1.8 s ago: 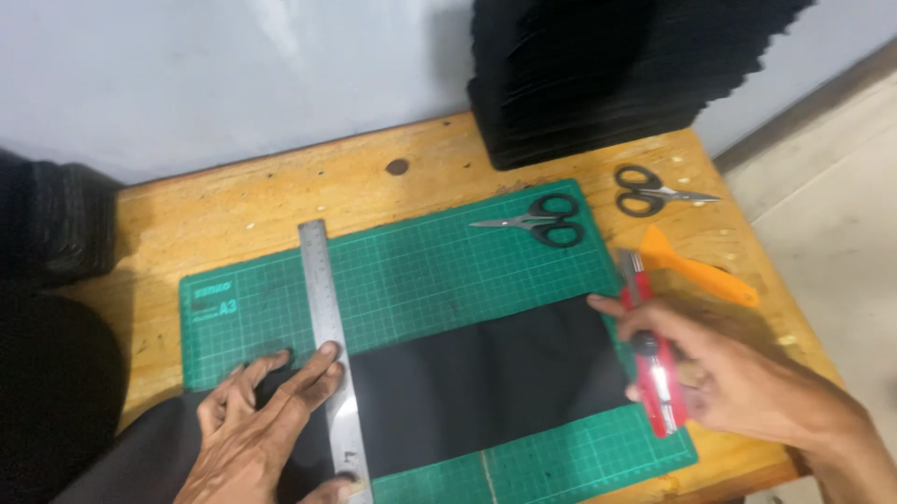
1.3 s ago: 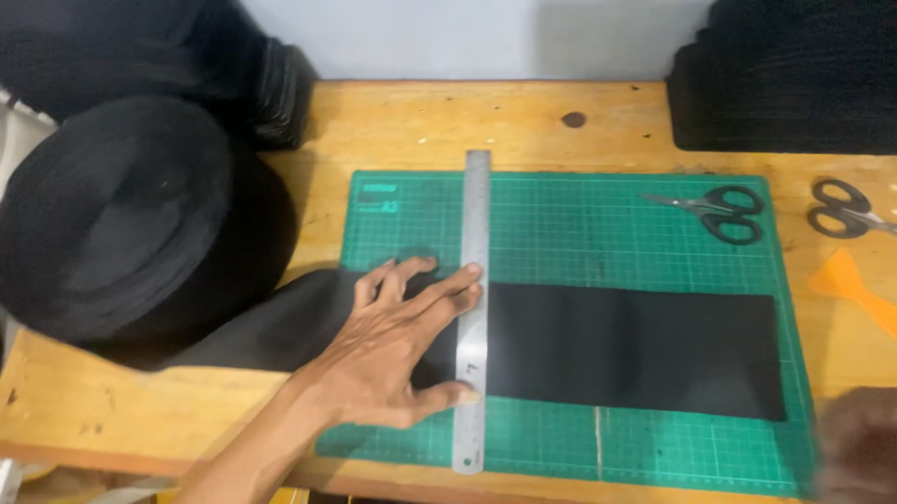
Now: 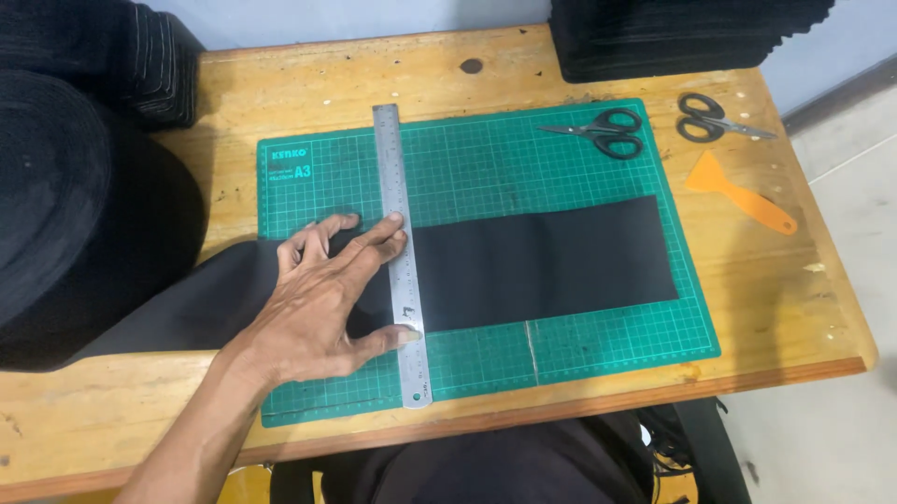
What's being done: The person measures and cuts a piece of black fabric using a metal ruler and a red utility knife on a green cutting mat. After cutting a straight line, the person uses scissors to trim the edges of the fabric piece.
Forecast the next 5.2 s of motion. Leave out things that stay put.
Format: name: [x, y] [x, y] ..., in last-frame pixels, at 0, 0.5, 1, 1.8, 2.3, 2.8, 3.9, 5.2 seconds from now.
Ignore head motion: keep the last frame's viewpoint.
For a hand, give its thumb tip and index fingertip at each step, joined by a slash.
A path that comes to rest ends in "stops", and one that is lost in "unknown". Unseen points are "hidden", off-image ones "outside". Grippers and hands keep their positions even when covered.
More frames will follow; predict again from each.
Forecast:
red utility knife: hidden hidden hidden [459, 298] [546, 299] [593, 339] [460, 299] [429, 312]

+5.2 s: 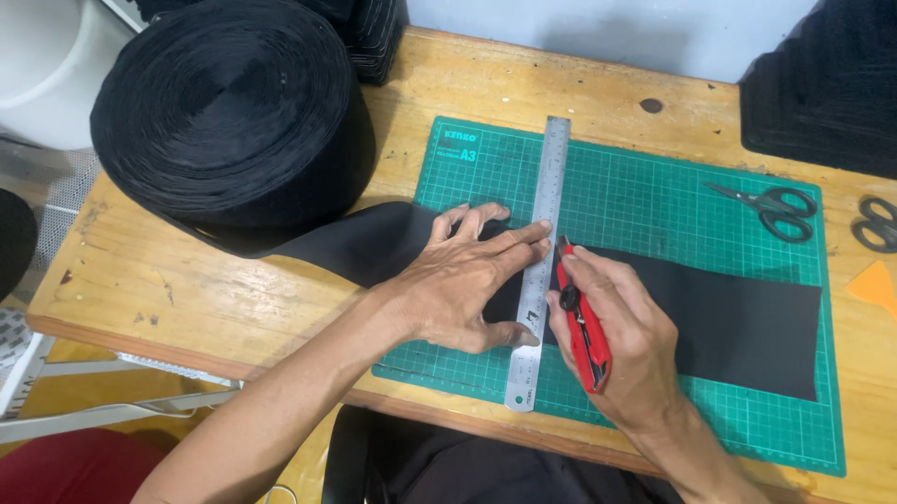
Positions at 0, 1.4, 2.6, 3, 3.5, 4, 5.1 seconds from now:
red utility knife: [580, 316] [565, 363] [563, 426] [602, 425] [595, 307] [577, 322] [837, 401]
rectangular black fabric piece: [692, 319] [692, 319] [692, 319] [692, 319] [692, 319] [692, 319] [680, 357]
right hand: [551, 295]/[565, 257] [536, 338]/[552, 299] [542, 347]/[551, 273] [576, 404]/[588, 334] [558, 291]/[579, 249] [546, 304]/[560, 263] [800, 356]/[812, 354]

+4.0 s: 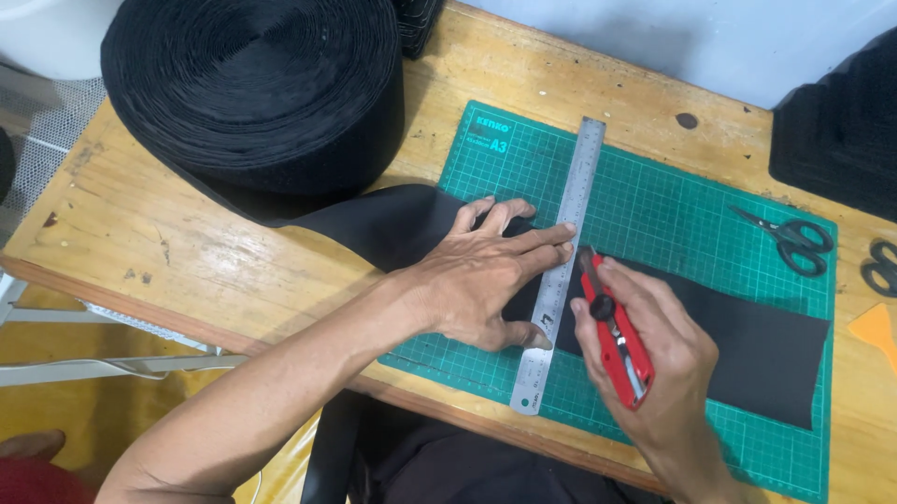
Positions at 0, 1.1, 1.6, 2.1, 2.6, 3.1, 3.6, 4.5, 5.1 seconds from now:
red utility knife: [614, 329] [862, 430] [853, 443] [861, 431] [878, 433] outside outside outside outside
metal ruler: [559, 266] [567, 269] [570, 267] [587, 268] stops
rectangular black fabric piece: [719, 340] [682, 372] [696, 359] [709, 357] [704, 349] [724, 341] [733, 340] [715, 332] [674, 204]
long black fabric strip of a roll: [387, 224] [387, 224] [387, 224] [380, 220] [380, 215] [371, 212] [455, 87] [394, 98] [431, 71]
left hand: [538, 345]/[570, 251] [543, 342]/[576, 249] [546, 341]/[581, 244] [535, 350]/[549, 267] [522, 287]/[521, 268] [478, 266]/[477, 257] [441, 45]/[452, 20] [524, 19]/[520, 9] [675, 87]/[646, 120]
right hand: [575, 306]/[597, 266] [804, 384]/[816, 383] [827, 400]/[856, 392] [837, 402]/[839, 413] [821, 391]/[845, 402] [843, 385]/[870, 396] outside [735, 328]/[746, 275] [698, 220]/[694, 228]

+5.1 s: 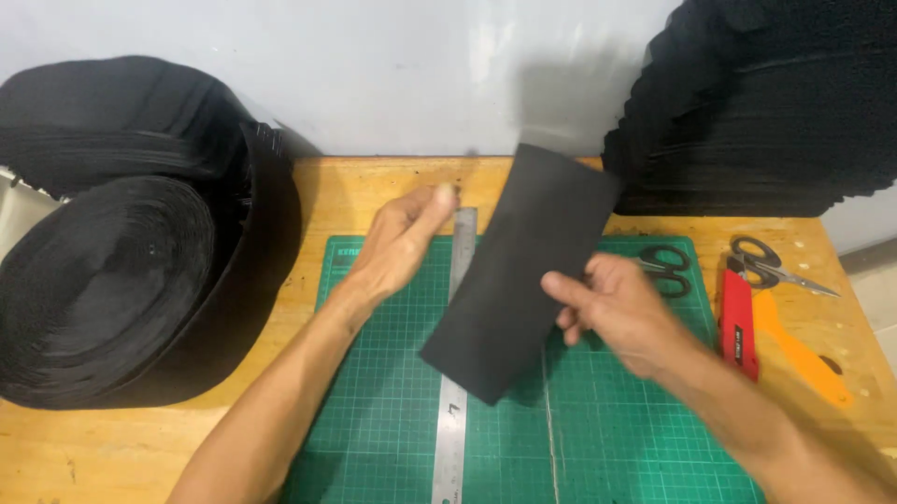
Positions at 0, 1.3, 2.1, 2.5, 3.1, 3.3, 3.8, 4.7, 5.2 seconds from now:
metal ruler: [453, 392] [533, 307] [635, 323] stops
rectangular black fabric piece: [521, 272] [365, 320] [430, 328] [450, 365] [471, 306] [447, 278] [449, 259] [458, 264] [462, 267]
black-handled scissors: [652, 269] [652, 269] [642, 256] [556, 278] [566, 264] [587, 284] [552, 307] stops
left hand: [456, 193]/[466, 212] [367, 245]/[349, 236] [474, 264]/[457, 222] [517, 308]/[501, 237] [524, 314]/[523, 292] [501, 278]/[496, 263] [499, 267]/[470, 270] [507, 285]/[500, 276] [508, 292]/[505, 282]
right hand: [547, 278]/[551, 285] [531, 387]/[534, 349] [657, 281]/[670, 263] [549, 325]/[571, 274] [550, 296]/[553, 272] [577, 315]/[562, 318] [557, 327]/[559, 355] [564, 323]/[575, 368] [551, 333]/[559, 361]

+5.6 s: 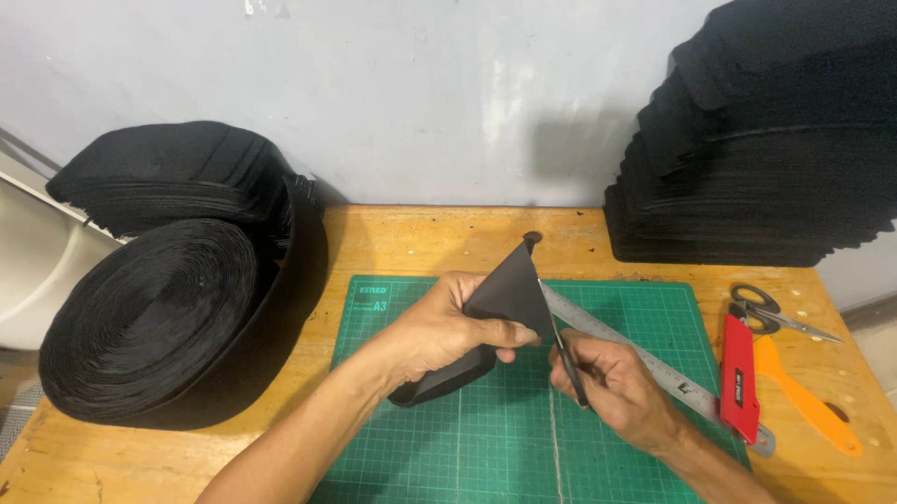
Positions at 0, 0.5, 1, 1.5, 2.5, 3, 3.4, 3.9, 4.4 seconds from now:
rectangular black fabric piece: [486, 315] [486, 315] [480, 306] [473, 300] [475, 307] [523, 342] [480, 383] [456, 351] [464, 348]
black-handled scissors: [563, 350] [563, 350] [572, 348] [563, 352] [567, 355] [608, 316] [585, 339] [573, 346] [571, 348]
left hand: [530, 337]/[525, 328] [532, 342]/[526, 331] [522, 327]/[522, 317] [514, 315]/[516, 310] [521, 329]/[520, 321] [558, 366]/[552, 326] [529, 342]/[497, 320] [494, 305]/[457, 275] [497, 309]/[490, 278]
right hand: [558, 366]/[559, 392] [561, 368]/[565, 395] [572, 371]/[565, 389] [555, 375]/[559, 392] [564, 371]/[574, 397] [582, 347]/[586, 333] [564, 362]/[579, 344] [570, 373]/[555, 378] [568, 378]/[554, 378]

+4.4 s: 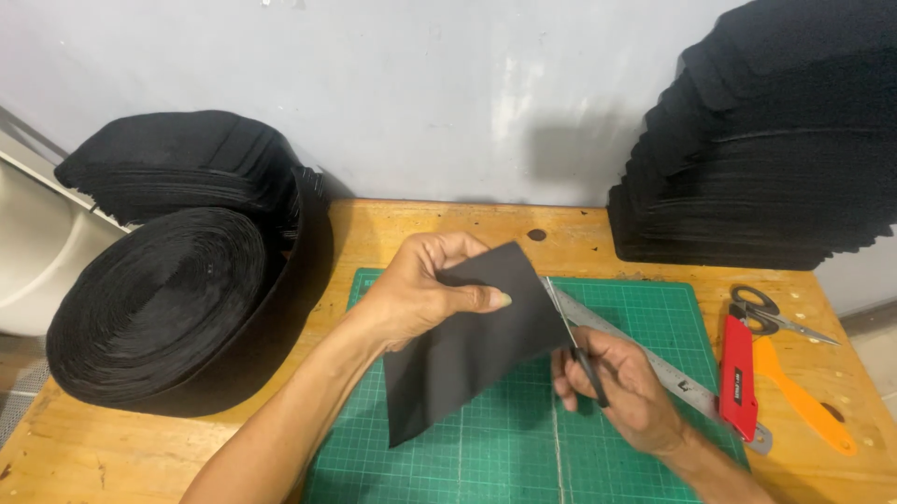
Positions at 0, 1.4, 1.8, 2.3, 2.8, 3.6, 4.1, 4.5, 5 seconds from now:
rectangular black fabric piece: [471, 342] [462, 353] [465, 357] [464, 358] [466, 359] [468, 370] [471, 375] stops
black-handled scissors: [576, 344] [569, 365] [574, 369] [573, 370] [575, 367] [568, 361] [569, 362] [568, 352] [567, 350]
left hand: [505, 303]/[498, 273] [506, 298]/[495, 304] [511, 301]/[502, 309] [511, 302]/[497, 310] [511, 302]/[493, 313] [520, 305]/[497, 324] [524, 313]/[491, 332] stops
right hand: [573, 373]/[558, 373] [564, 374]/[565, 399] [561, 384]/[548, 390] [568, 384]/[529, 373] [568, 382]/[555, 395] [564, 370]/[560, 397] [570, 372]/[552, 395] [569, 370]/[543, 373] [566, 370]/[565, 396]

